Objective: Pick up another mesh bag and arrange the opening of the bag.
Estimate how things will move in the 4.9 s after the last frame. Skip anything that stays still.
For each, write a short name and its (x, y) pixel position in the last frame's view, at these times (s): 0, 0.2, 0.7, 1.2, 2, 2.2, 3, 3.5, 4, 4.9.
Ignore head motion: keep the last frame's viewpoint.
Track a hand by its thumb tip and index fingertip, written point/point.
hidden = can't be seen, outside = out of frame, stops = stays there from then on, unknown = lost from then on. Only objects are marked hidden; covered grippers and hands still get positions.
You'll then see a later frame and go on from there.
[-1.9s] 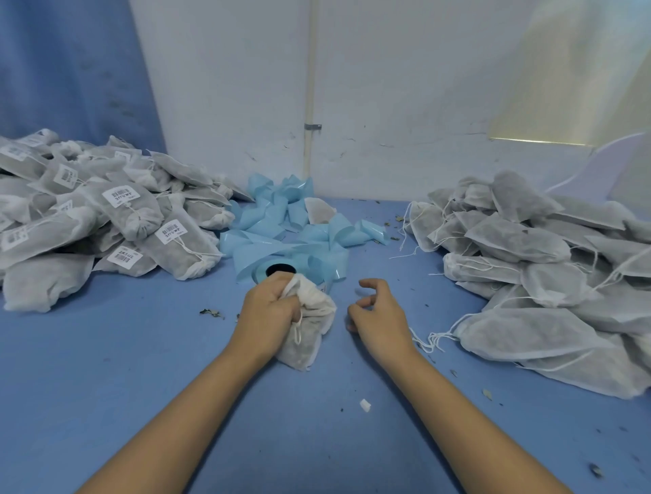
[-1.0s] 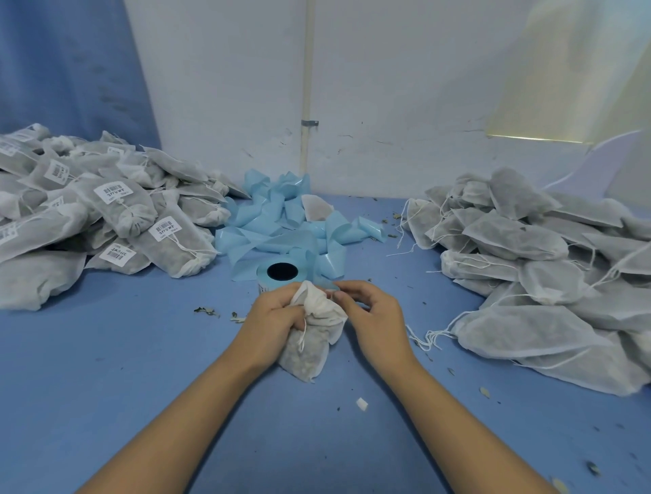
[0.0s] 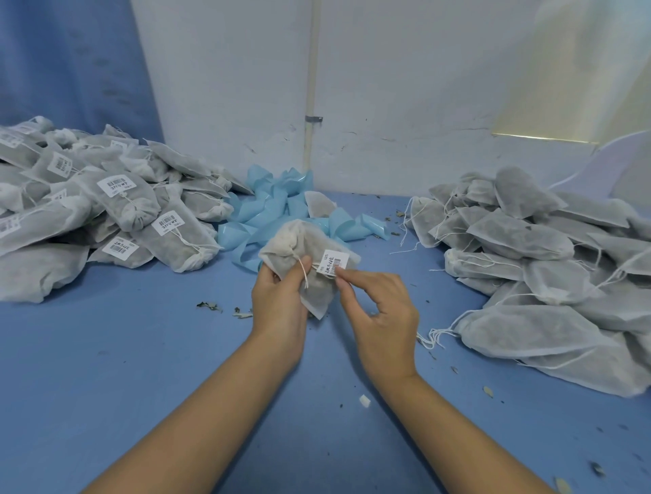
white mesh drawstring bag: (308, 263) (305, 263) (314, 268) (339, 266) (260, 165) (250, 201) stops
white mesh drawstring bag: (483, 265) (483, 265) (483, 265) (483, 265) (483, 265) (483, 265) (489, 264) (402, 244) (386, 260) (375, 269)
white barcode label: (333, 263) (329, 267) (327, 289) (343, 285) hidden hidden hidden hidden hidden hidden
left hand: (309, 262)/(303, 251) (306, 257)/(299, 247) (313, 261)/(312, 253) (336, 279)/(340, 265) (269, 205)/(256, 191) (306, 224)/(305, 205) (393, 249)/(408, 237) (352, 264)/(362, 258) (345, 250)/(354, 291) (355, 300)/(370, 285)
right hand: (342, 279)/(340, 269) (337, 281)/(335, 273) (330, 286)/(344, 260) (350, 274)/(350, 277) (360, 269)/(353, 270) (360, 273)/(361, 264) (442, 269)/(456, 262) (389, 263)/(375, 257) (376, 286)/(361, 290) (366, 289)/(363, 303)

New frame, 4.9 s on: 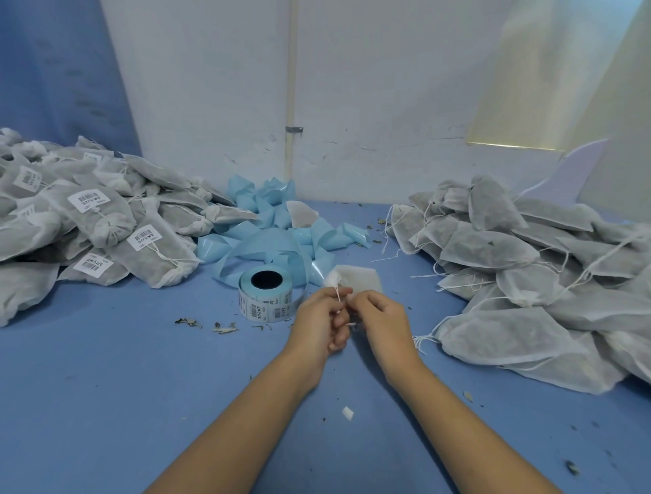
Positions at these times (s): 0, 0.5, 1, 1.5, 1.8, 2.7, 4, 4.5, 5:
white mesh drawstring bag: (354, 280) (362, 280) (371, 272) (372, 272) (363, 277) (352, 287) (361, 286) (354, 290) (353, 288)
left hand: (336, 310)/(351, 295) (342, 317)/(357, 275) (341, 311)/(353, 287) (337, 299)/(341, 307) (333, 293)/(329, 297) (343, 292)/(351, 291) (339, 293)/(345, 299) (341, 292)/(346, 297) (344, 292)/(350, 296)
right hand: (347, 299)/(344, 313) (341, 297)/(342, 304) (360, 289)/(355, 284) (363, 285)/(356, 287) (368, 294)/(365, 304) (359, 292)/(352, 273) (343, 304)/(345, 311) (349, 300)/(349, 305) (359, 290)/(356, 294)

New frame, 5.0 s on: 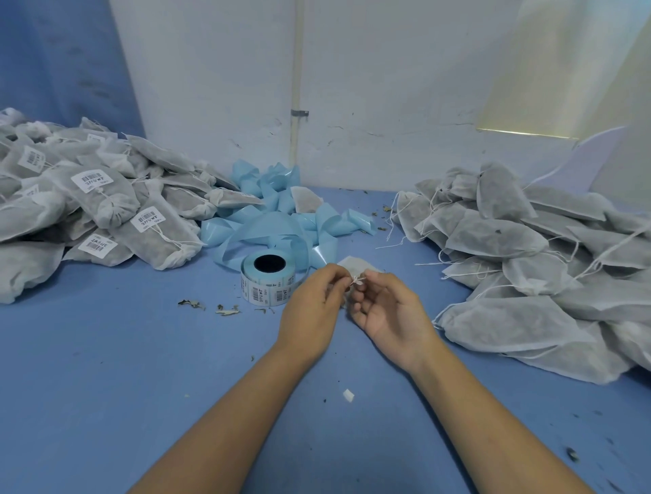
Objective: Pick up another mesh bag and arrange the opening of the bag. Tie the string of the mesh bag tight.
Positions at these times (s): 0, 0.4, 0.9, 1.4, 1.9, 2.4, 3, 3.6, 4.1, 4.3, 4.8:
white mesh drawstring bag: (356, 271) (353, 281) (350, 278) (339, 261) (335, 262) (330, 266) (315, 266) (272, 298) (277, 296) (282, 295) (304, 299)
blue barcode label roll: (269, 277) (269, 277) (269, 277) (269, 277) (269, 277) (269, 277) (269, 277) (258, 259) (266, 261) (259, 261) (256, 266)
white barcode label: hidden hidden hidden hidden hidden hidden hidden hidden (312, 288) (315, 282) (333, 279)
left hand: (347, 277)/(353, 281) (342, 282)/(349, 288) (328, 292)/(342, 273) (311, 246)/(308, 223) (310, 250)/(320, 239) (340, 262)/(318, 247) (326, 271)/(320, 259) (268, 300)/(264, 296) (269, 291)/(276, 282) (268, 276)/(280, 278) (300, 291)/(316, 288)
right hand: (363, 275)/(359, 279) (376, 271)/(375, 270) (372, 266)/(374, 271) (361, 271)/(372, 270) (350, 273)/(360, 273) (347, 274)/(355, 277) (326, 298)/(336, 271) (311, 297)/(306, 274) (330, 278)/(335, 282) (339, 277)/(345, 279) (347, 275)/(345, 272)

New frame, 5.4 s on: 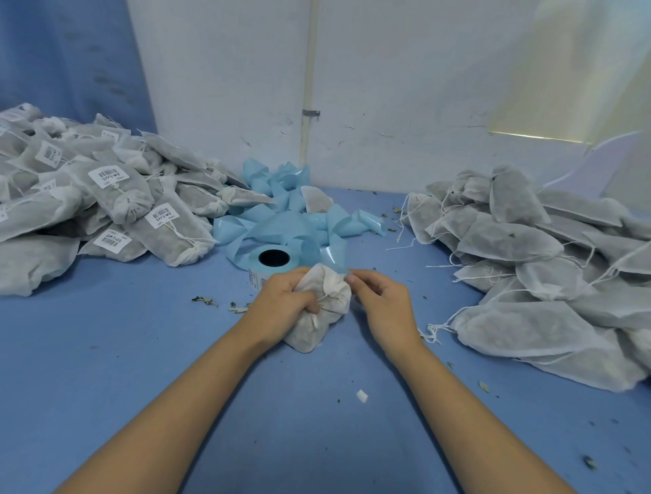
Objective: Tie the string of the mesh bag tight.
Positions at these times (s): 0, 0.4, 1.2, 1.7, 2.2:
white mesh drawstring bag: (318, 306) (319, 301) (308, 260) (297, 240) (314, 253)
white barcode label: (356, 276) (363, 273) (357, 260) (324, 263) (321, 286)
left hand: (320, 303)/(328, 294) (317, 301)/(330, 290) (313, 255)/(303, 234) (308, 241)/(296, 224) (321, 254)/(320, 238)
right hand: (348, 277)/(342, 275) (373, 271)/(370, 266) (359, 271)/(363, 264) (320, 271)/(317, 273) (317, 283)/(324, 265)

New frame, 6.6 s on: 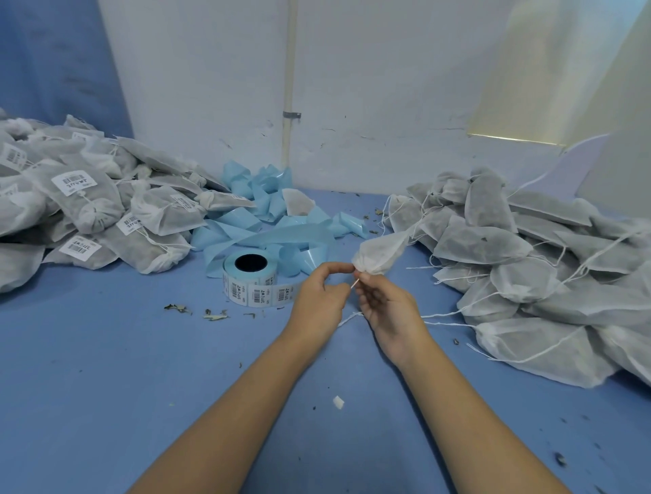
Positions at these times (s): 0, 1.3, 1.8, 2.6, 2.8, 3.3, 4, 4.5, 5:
white mesh drawstring bag: (381, 253) (343, 255) (370, 269) (373, 269) (373, 271) (359, 267) (355, 270) (351, 270) (334, 257)
left hand: (338, 292)/(356, 270) (342, 280)/(350, 259) (358, 293)/(361, 299) (329, 271)/(330, 277) (332, 271)/(334, 275) (347, 283)/(350, 285) (341, 286)/(343, 282) (341, 281)/(341, 249) (302, 245)/(311, 220)
right hand: (361, 276)/(352, 275) (357, 286)/(347, 261) (370, 276)/(367, 266) (338, 285)/(338, 285) (341, 285)/(343, 285) (365, 275)/(364, 278) (375, 268)/(375, 269) (387, 275)/(380, 274) (349, 271)/(357, 270)

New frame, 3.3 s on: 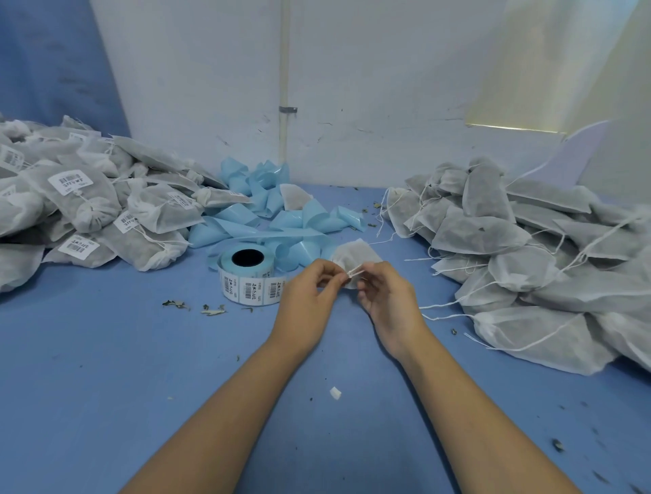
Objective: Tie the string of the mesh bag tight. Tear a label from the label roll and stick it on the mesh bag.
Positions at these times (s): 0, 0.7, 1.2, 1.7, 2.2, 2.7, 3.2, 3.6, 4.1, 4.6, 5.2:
white mesh drawstring bag: (355, 259) (351, 263) (346, 262) (329, 249) (321, 242) (296, 244) (279, 297) (296, 304) (302, 308) (297, 304) (297, 306)
left hand: (343, 275)/(346, 278) (337, 279)/(340, 275) (337, 273)/(337, 242) (297, 238)/(305, 213) (337, 244)/(300, 224) (291, 232)/(291, 216) (264, 272)/(255, 288) (294, 292)/(311, 285) (299, 296)/(317, 288) (293, 295)/(307, 288) (294, 295)/(315, 278)
right hand: (361, 267)/(360, 270) (372, 260)/(371, 260) (379, 265)/(374, 265) (345, 263)/(353, 262) (337, 262)/(347, 265) (320, 296)/(316, 275) (319, 294)/(316, 262) (325, 279)/(323, 257) (326, 272)/(322, 268) (321, 277)/(320, 272) (327, 272)/(316, 273)

